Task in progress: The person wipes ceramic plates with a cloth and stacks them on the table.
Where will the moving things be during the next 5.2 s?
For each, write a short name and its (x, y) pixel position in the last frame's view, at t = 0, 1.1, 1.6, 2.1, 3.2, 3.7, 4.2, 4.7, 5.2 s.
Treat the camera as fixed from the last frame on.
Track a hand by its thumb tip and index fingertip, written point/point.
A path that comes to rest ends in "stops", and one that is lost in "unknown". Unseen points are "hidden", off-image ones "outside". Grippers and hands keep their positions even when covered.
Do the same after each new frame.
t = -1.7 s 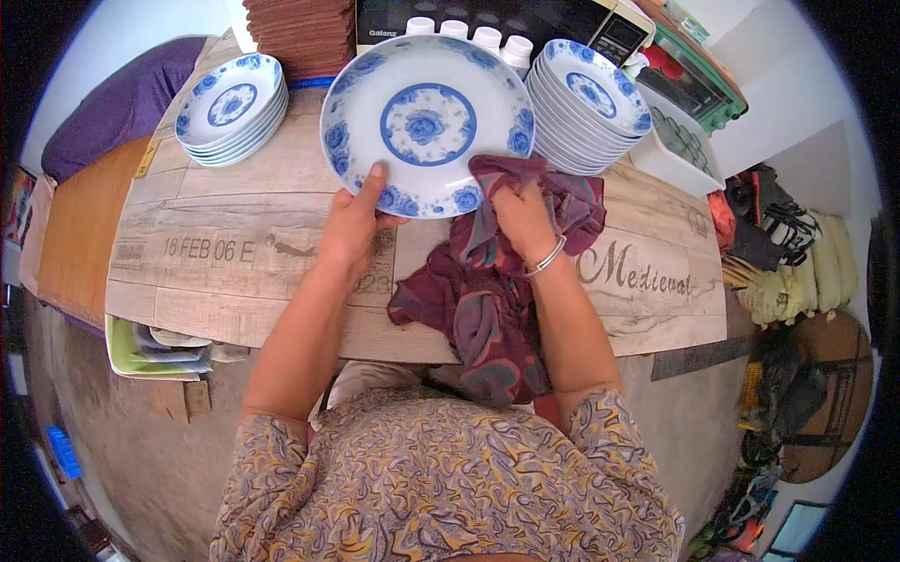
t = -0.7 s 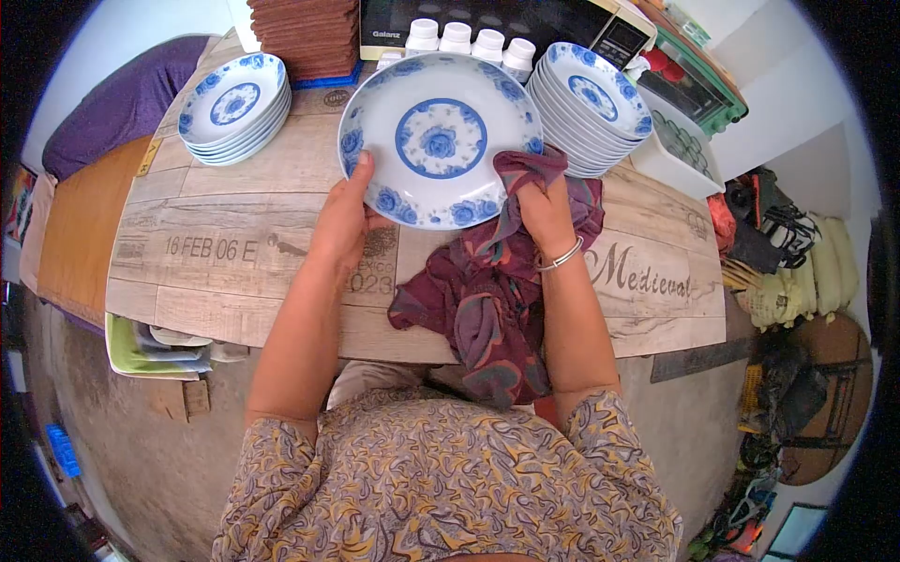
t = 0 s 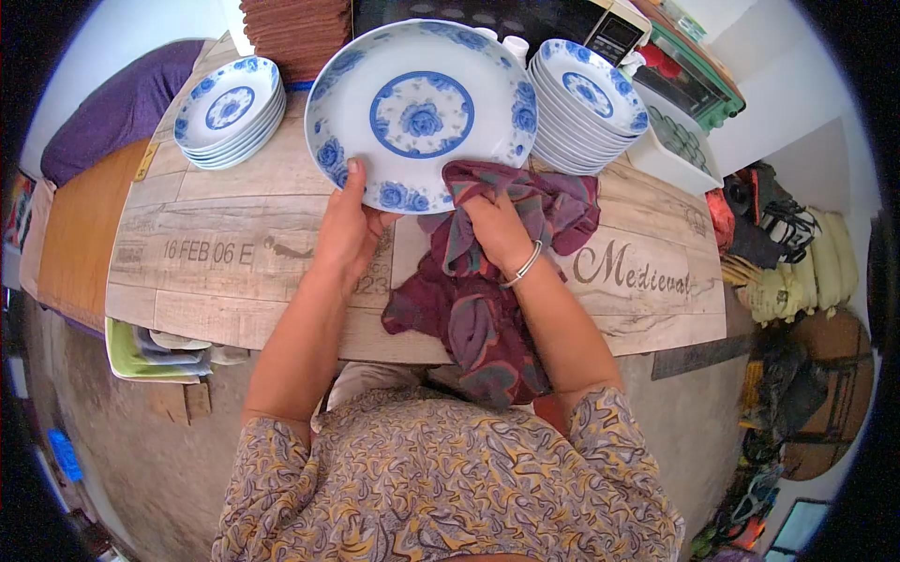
blue floral ceramic plate: (420, 115) (410, 127) (416, 121) (422, 120) (459, 140) (443, 128) (504, 155) (469, 144) (453, 117)
left hand: (358, 159)/(382, 158) (343, 154)/(361, 156) (361, 159)/(392, 160) (408, 181)/(411, 182) (423, 199)/(418, 176) (412, 190)/(405, 169) (447, 221)/(441, 191) (421, 198)/(417, 177) (400, 179)/(394, 166)
right hand: (462, 188)/(454, 170) (461, 189)/(454, 171) (421, 235)/(426, 192) (466, 189)/(473, 173) (516, 152)/(521, 120) (463, 199)/(448, 184) (523, 151)/(529, 151) (459, 216)/(458, 206) (506, 176)/(502, 164)

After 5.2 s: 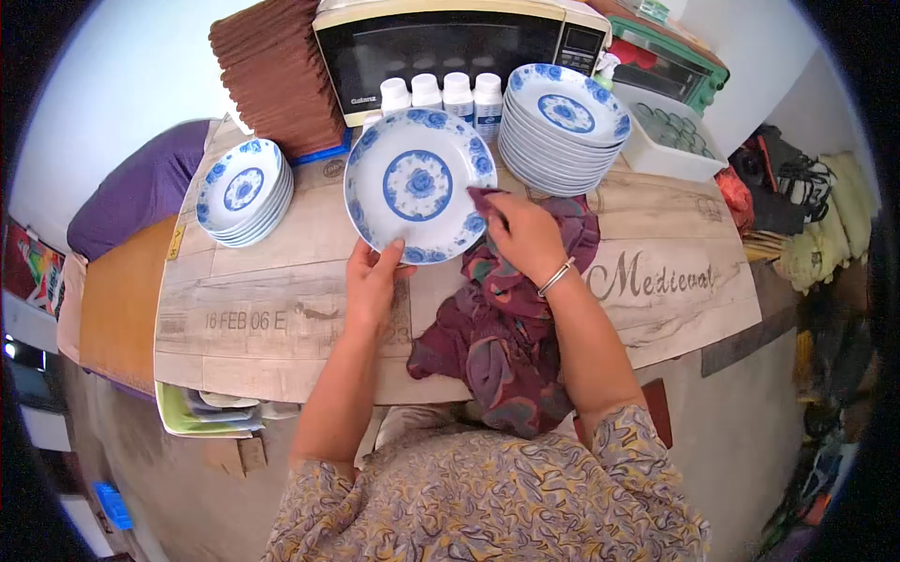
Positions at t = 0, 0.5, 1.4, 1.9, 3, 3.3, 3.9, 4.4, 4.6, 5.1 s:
blue floral ceramic plate: (419, 185) (352, 174) (227, 186) (233, 185) stops
left hand: (400, 240)/(394, 227) (332, 227)/(338, 221) (203, 211)/(214, 212) (203, 207)/(221, 216) (299, 210)/(305, 197) outside unknown
right hand: (496, 218)/(491, 206) (489, 225)/(484, 210) (484, 232)/(476, 219) stops

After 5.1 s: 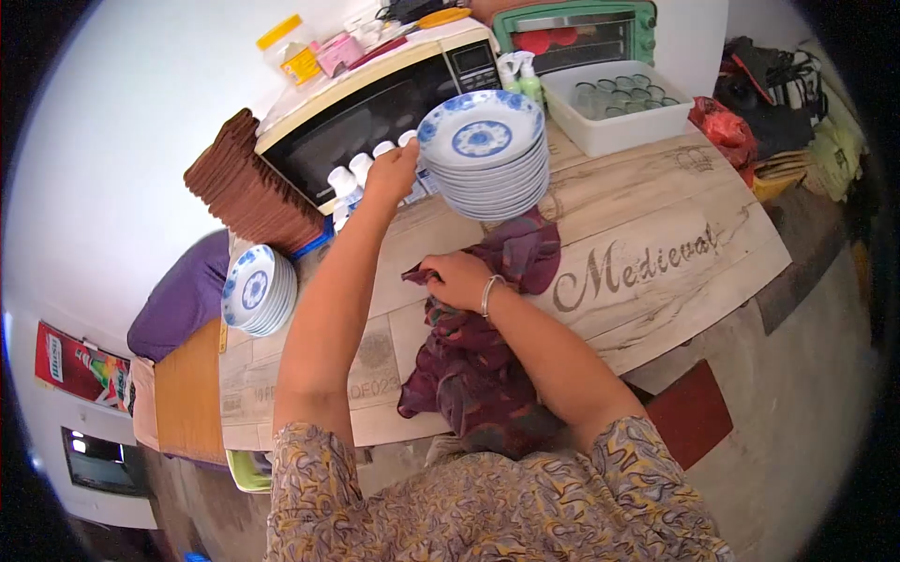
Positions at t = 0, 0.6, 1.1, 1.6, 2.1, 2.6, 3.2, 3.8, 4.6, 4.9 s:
blue floral ceramic plate: (481, 133) (475, 134) (450, 119) (358, 273) (379, 285) (355, 283) (385, 285) (367, 280) (329, 282) (329, 279)
maroon patterned cloth: (471, 348) (474, 343) (474, 343) (476, 340) (438, 350) (445, 356) (446, 333) (461, 347) (448, 360) (449, 366)
left hand: (419, 144)/(415, 160) (429, 144)/(426, 151) (399, 121)/(402, 116) (304, 297)/(312, 280) (345, 317)/(340, 291) (320, 314)/(319, 294) (344, 315)/(342, 295) (326, 315)/(322, 298) (296, 323)/(294, 306) (298, 325)/(299, 309)
right hand: (431, 282)/(426, 272) (435, 278)/(429, 268) (432, 278)/(431, 271) (472, 210)/(457, 198) (369, 292)/(350, 259) (415, 286)/(406, 280) (383, 335)/(371, 328) (419, 256)/(418, 225) (380, 296)/(375, 295) (377, 316)/(371, 310)

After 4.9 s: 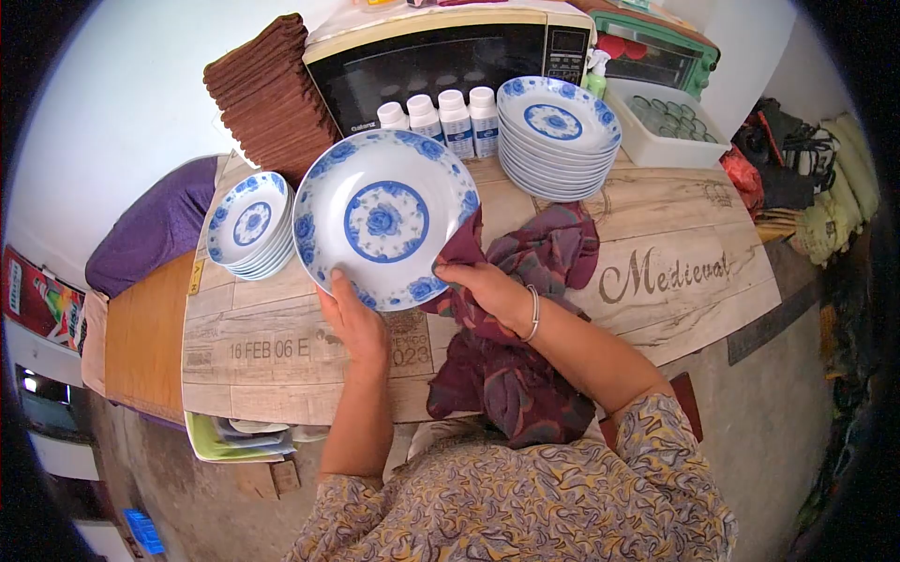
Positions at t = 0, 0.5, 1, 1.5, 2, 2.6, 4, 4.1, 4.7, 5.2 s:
blue floral ceramic plate: (385, 221) (408, 212) (413, 231) (388, 224) (401, 221) (384, 215) (405, 226) (403, 225) (395, 229) (404, 227)
left hand: (333, 271)/(331, 252) (343, 255)/(354, 245) (364, 256)/(368, 251) (358, 262)/(382, 249) (388, 257)/(392, 248) (345, 255)/(360, 254) (370, 258)/(364, 249) (370, 257)/(361, 250) (396, 261)/(405, 257) (359, 256)/(361, 250)
right hand: (437, 274)/(422, 267) (463, 237)/(461, 225) (482, 237)/(481, 243) (442, 261)/(441, 244) (461, 253)/(461, 236) (477, 239)/(454, 222) (463, 250)/(470, 213) (459, 244)/(469, 207) (443, 271)/(448, 255) (464, 242)/(475, 201)

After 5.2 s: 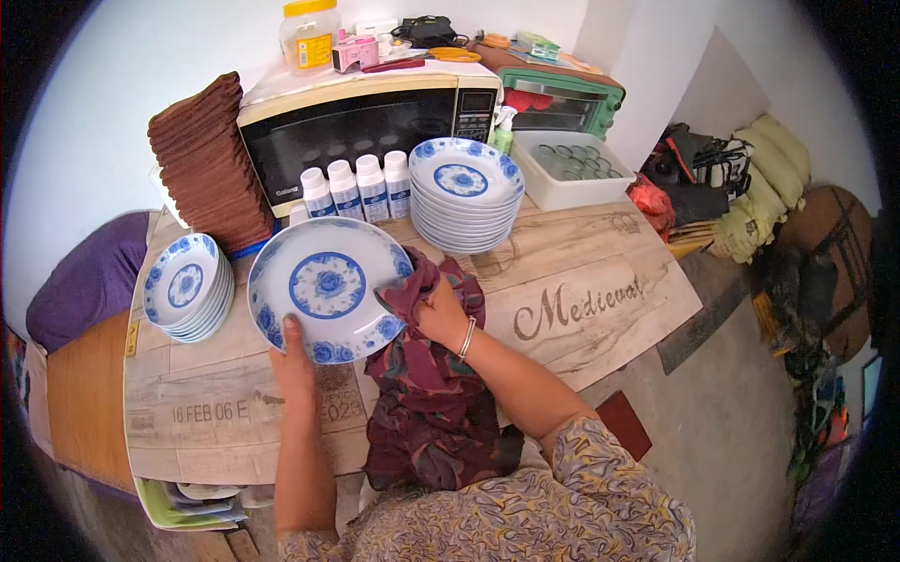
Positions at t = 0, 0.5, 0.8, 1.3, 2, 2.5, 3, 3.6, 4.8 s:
blue floral ceramic plate: (329, 288) (319, 286) (318, 285) (398, 311) (396, 310) (405, 316) (384, 308) (191, 267) (179, 284)
maroon patterned cloth: (433, 382) (432, 392) (431, 393) (437, 416) (432, 421) (433, 429) (432, 415) (424, 382) (415, 387)
left hand: (290, 316)/(290, 312) (296, 320)/(320, 305) (307, 319)/(328, 311) (348, 326)/(356, 325) (337, 324)/(343, 314) (348, 328)/(364, 332) (323, 321)/(334, 313) (175, 319)/(183, 306) (144, 309)/(167, 314)
right hand: (383, 298)/(392, 260) (358, 350)/(356, 332) (370, 369)/(354, 342) (424, 276)/(408, 270) (393, 324)/(389, 290) (389, 335)/(381, 308) (379, 344)/(370, 323) (376, 329)/(371, 318) (373, 335)/(362, 321)

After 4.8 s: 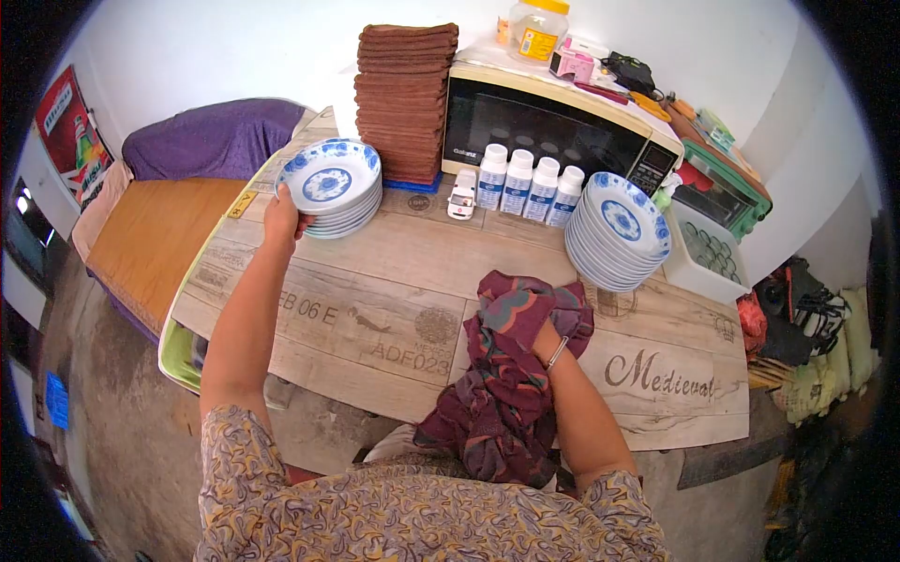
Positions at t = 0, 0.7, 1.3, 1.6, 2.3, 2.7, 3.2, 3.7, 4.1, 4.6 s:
blue floral ceramic plate: (624, 218) (624, 218) (624, 218) (624, 218) (623, 215) (626, 205) (527, 251) (541, 289) (522, 277) (535, 292)
maroon patterned cloth: (502, 377) (504, 373) (521, 376) (524, 378) (524, 374) (526, 374) (533, 368) (542, 374) (536, 375) (538, 384)
left hand: (284, 183)/(304, 199) (297, 198)/(285, 206) (493, 232)/(489, 219) (597, 213)/(569, 209) (604, 208)/(600, 203) (620, 193)/(614, 173) (489, 248)/(484, 231) (517, 308)/(507, 261) (490, 281)/(482, 251) (514, 299)/(500, 260)
right hand: (491, 313)/(488, 297) (490, 318)/(492, 308) (535, 310)/(533, 282) (535, 309)/(536, 287) (531, 304)/(533, 288) (534, 304)/(537, 288) (585, 270)/(584, 263) (561, 275)/(577, 258) (505, 327)/(494, 290) (552, 283)/(571, 261)

